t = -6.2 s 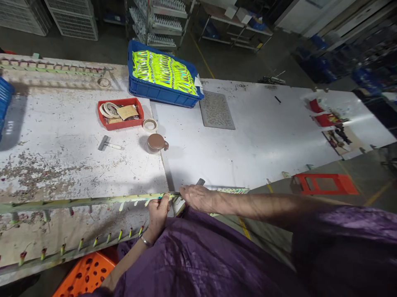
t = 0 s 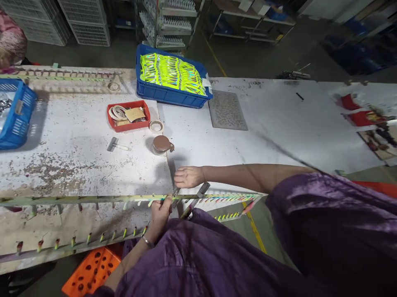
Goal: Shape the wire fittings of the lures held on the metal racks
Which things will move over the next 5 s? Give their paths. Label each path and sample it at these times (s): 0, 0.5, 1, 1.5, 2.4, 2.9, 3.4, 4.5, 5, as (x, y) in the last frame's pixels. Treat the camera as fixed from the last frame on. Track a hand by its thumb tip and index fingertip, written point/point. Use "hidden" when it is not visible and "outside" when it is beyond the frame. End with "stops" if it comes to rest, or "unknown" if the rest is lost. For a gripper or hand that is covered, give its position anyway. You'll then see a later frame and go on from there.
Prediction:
right hand: (178, 185)/(180, 186) (192, 198)/(189, 197) (183, 196)/(186, 192) (181, 186)/(181, 187) (180, 185)/(181, 186) (194, 199)/(189, 198) (195, 205)/(189, 201) (181, 185)/(181, 186) unknown

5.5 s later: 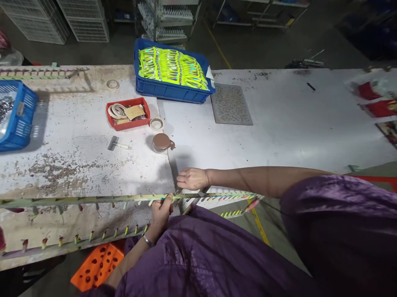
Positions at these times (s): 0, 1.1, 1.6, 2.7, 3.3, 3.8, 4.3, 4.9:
small thin-nosed pliers: (178, 191) (181, 195) (177, 189) (180, 193) (176, 190) (179, 193) (178, 191) (194, 169)
right hand: (180, 185)/(182, 186) (187, 199)/(186, 195) (177, 187)/(179, 183) (181, 194)/(183, 189) (176, 183)/(179, 184) (185, 197)/(185, 194) (180, 191)/(182, 186) (195, 174)/(196, 176)

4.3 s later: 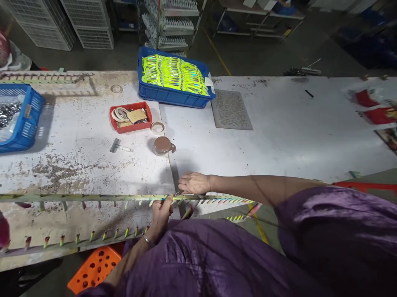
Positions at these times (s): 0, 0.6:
small thin-nosed pliers: (179, 193) (195, 172)
right hand: (181, 193)/(183, 188) (195, 176)/(197, 179)

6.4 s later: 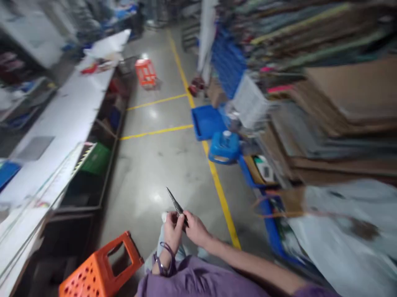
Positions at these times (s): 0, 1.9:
large dark long-nose pliers: (177, 206) (23, 226)
left hand: (185, 213)/(179, 213) (29, 221)/(26, 221)
right hand: (183, 220)/(180, 219) (38, 209)/(45, 209)

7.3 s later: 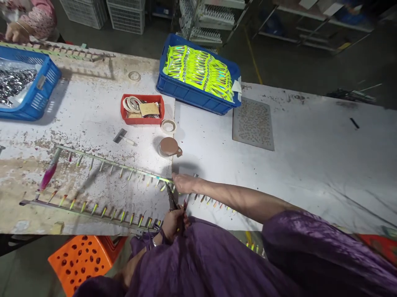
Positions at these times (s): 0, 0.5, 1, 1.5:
left hand: (185, 212)/(181, 210) (185, 217)/(183, 214) (188, 220)/(185, 219) (188, 220)/(185, 218)
right hand: (180, 188)/(175, 182) (177, 179)/(177, 179) (180, 171)/(177, 175) (188, 187)/(191, 190)

